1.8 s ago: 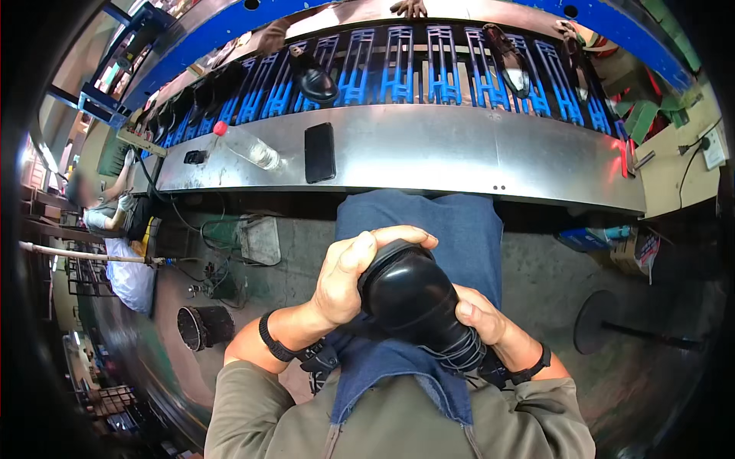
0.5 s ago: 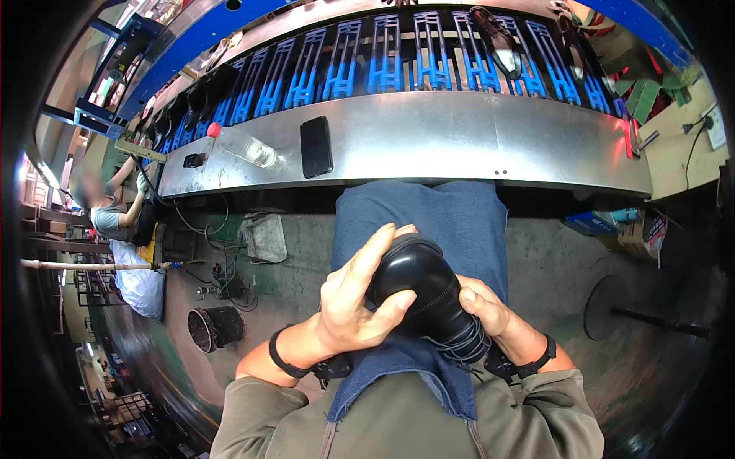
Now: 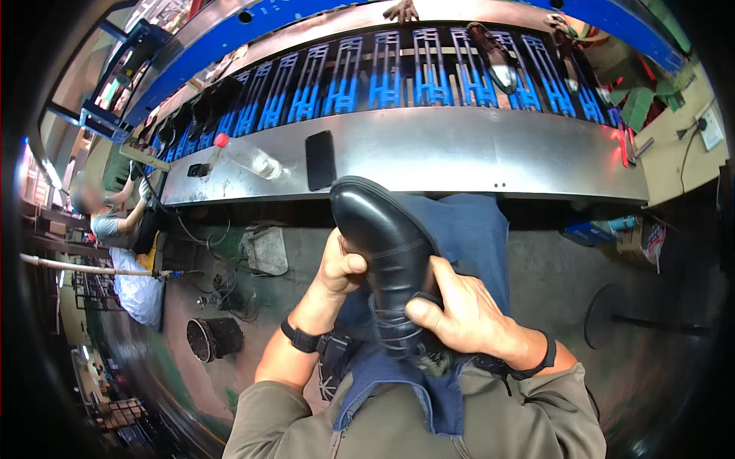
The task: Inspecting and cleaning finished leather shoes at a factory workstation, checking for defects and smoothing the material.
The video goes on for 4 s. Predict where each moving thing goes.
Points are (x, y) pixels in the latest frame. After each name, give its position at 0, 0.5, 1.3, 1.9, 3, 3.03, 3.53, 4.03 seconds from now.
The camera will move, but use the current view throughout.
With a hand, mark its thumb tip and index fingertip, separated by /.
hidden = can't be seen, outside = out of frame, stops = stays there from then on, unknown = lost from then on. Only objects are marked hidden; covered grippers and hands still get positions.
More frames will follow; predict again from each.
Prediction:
black leather lace-up shoe: (390, 264) (392, 270) (394, 274) (413, 252) (420, 222) (420, 221) (476, 304) (427, 262)
left hand: (362, 264)/(384, 217) (361, 252)/(395, 218) (361, 218)/(393, 227) (400, 322)/(405, 304) (423, 234)/(388, 192) (424, 249)/(391, 201) (426, 299)/(459, 240) (427, 273)/(376, 202)
right hand: (404, 305)/(427, 275) (394, 268)/(421, 220) (380, 292)/(373, 248) (410, 234)/(418, 189) (407, 194)/(407, 203) (409, 196)/(408, 206) (538, 232)/(497, 205) (465, 326)/(460, 251)

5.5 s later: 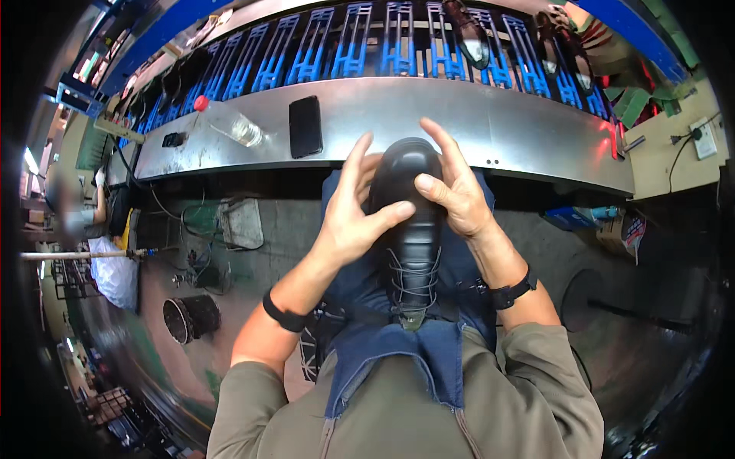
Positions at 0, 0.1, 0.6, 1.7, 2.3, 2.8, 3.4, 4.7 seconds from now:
black leather lace-up shoe: (410, 224) (409, 223) (394, 234) (471, 227) (321, 58) (291, 51) stops
black leather lace-up shoe: (467, 33) (467, 33) (467, 33) (467, 33) (467, 33) (490, 54) (535, 89) (476, 276)
black rubber shoe sole: hidden hidden hidden hidden hidden hidden outside (351, 231)
left hand: (408, 207)/(373, 145) (414, 198)/(390, 137) (392, 198)/(368, 164) (439, 265)/(448, 211) (326, 39)/(315, 45) (338, 81)/(337, 54) (638, 15)/outside (317, 180)/(303, 168)
right hand: (415, 182)/(421, 122) (414, 180)/(417, 126) (392, 187)/(404, 150) (515, 207)/(493, 208) (468, 59)/(480, 57) (523, 93)/(512, 90) (520, 147)/(539, 129) (494, 191)/(494, 175)

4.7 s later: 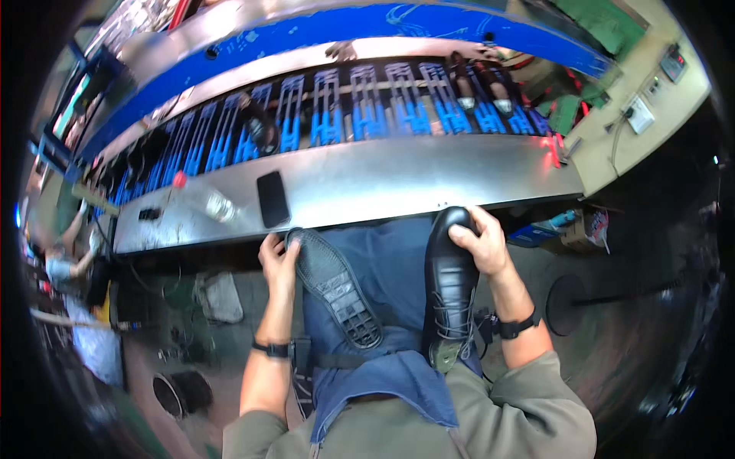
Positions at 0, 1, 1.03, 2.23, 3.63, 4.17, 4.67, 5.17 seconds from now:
black leather lace-up shoe: (450, 285) (396, 296) (398, 298) (413, 306) (430, 277) (349, 286) (365, 285) (377, 296)
black rubber shoe sole: (334, 287) (356, 258) (358, 260) (388, 267) (413, 238) (389, 275) (415, 287) (421, 297)
left hand: (296, 245)/(281, 236) (318, 241)/(379, 232) (323, 246)/(382, 236) (387, 304)/(391, 251) (422, 279)/(396, 218) (321, 255)/(339, 235) (354, 254)/(317, 206) (360, 251)/(330, 208)
right hand: (452, 225)/(450, 213) (431, 286)/(390, 284) (433, 286)/(391, 285) (434, 296)/(393, 296) (444, 247)/(406, 261) (383, 265)/(387, 244) (364, 251)/(357, 217) (379, 265)/(357, 230)

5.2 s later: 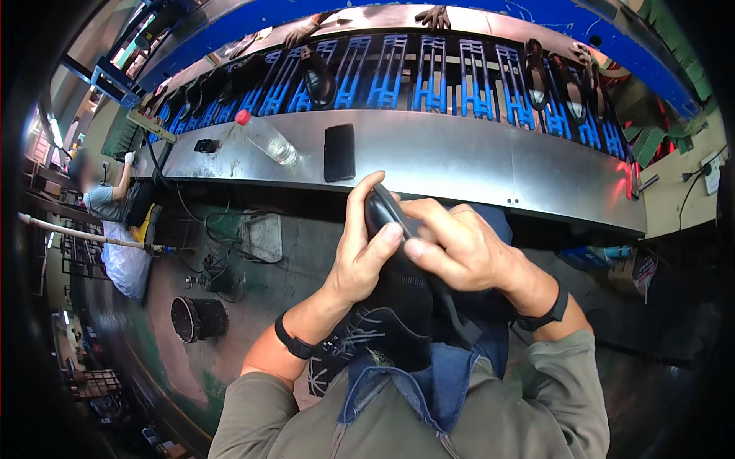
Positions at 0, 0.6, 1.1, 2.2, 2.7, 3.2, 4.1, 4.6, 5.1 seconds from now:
black leather lace-up shoe: (400, 281) (399, 281) (410, 238) (438, 187) (441, 212) (457, 255) (443, 270) (408, 246) (433, 244)
black rubber shoe sole: (446, 296) (428, 274) (413, 318) (441, 210) (444, 238) (454, 289) (407, 265) (447, 240) hidden
left hand: (395, 228)/(378, 173) (376, 218)/(410, 221) (375, 199)/(407, 202) (441, 222)/(431, 195) (448, 257)/(446, 197) (426, 266)/(438, 230) (458, 302)/(383, 208) (383, 240)/(413, 226) (439, 275)/(415, 228)
right hand: (412, 249)/(399, 204) (439, 327)/(444, 284) (419, 270)/(408, 202) (446, 223)/(456, 195) (459, 242)/(436, 218) (478, 263)/(451, 258) (482, 331)/(454, 265) (443, 291)/(468, 215) (446, 254)/(469, 196)

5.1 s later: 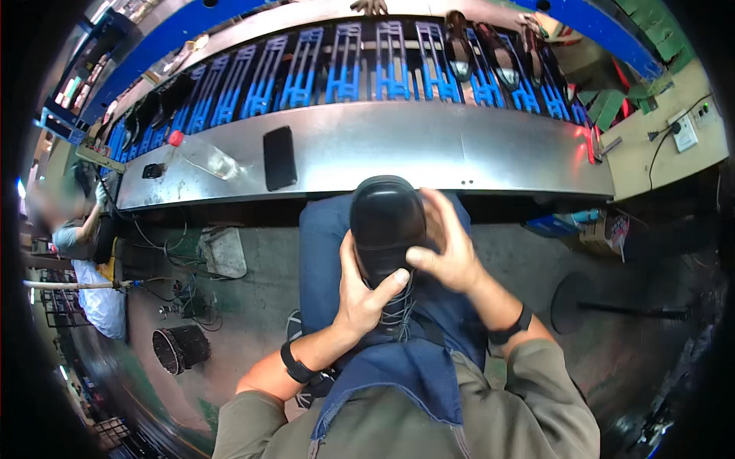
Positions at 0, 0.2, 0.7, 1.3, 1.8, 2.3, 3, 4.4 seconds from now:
black leather lace-up shoe: (388, 247) (403, 249) (399, 246) (447, 275) (445, 254) (292, 86) (262, 79) (262, 79)
black leather lace-up shoe: (458, 46) (458, 46) (458, 46) (458, 46) (458, 46) (458, 46) (504, 90) (496, 106)
left hand: (402, 276)/(369, 228) (414, 267)/(382, 227) (410, 250)/(386, 227) (387, 294)/(385, 257) (420, 285)/(433, 229) (295, 62)/(292, 69) (501, 46)/(525, 19) outside
right hand: (405, 253)/(421, 186) (404, 228)/(403, 167) (399, 207)/(397, 175) (507, 250)/(483, 239) (496, 220)/(469, 225) (440, 75)/(460, 56) (480, 166)/(495, 142) (634, 120)/(642, 109)

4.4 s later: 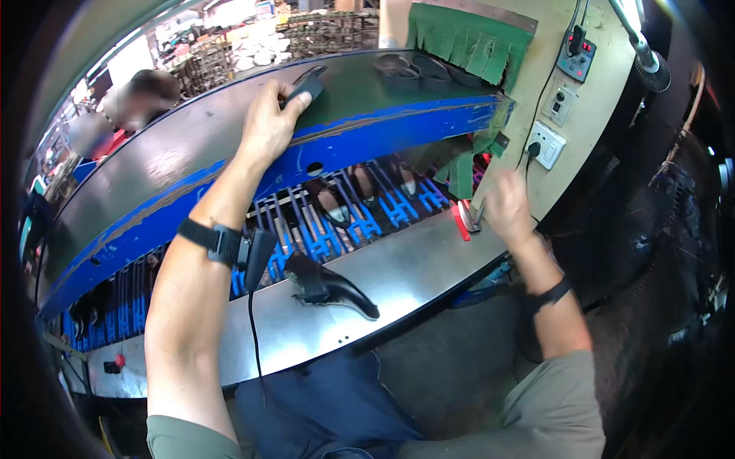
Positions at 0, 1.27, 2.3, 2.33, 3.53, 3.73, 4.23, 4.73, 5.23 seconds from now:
black leather lace-up shoe: (328, 287) (361, 415) outside outside outside (298, 457) (326, 432) (328, 437) (281, 428)
black rubber shoe sole: (303, 88) (235, 443) (244, 441) (245, 441) (262, 441) (263, 434) (300, 402) (314, 399) hidden
left hand: (307, 99)/(294, 100) (183, 414)/(213, 394) (220, 437)/(263, 426) (220, 437)/(263, 425) outside/(248, 432) (293, 456)/(246, 427) (302, 442)/(275, 403) (302, 438)/(282, 407) (276, 433)/(260, 393)
right hand: (492, 194)/(496, 177) (379, 390)/(345, 405) (310, 453)/(292, 445) (310, 453)/(293, 445) (322, 451)/(306, 445) (320, 449)/(301, 438) (354, 400)/(316, 411) (357, 399)/(320, 407) (307, 426)/(291, 417)

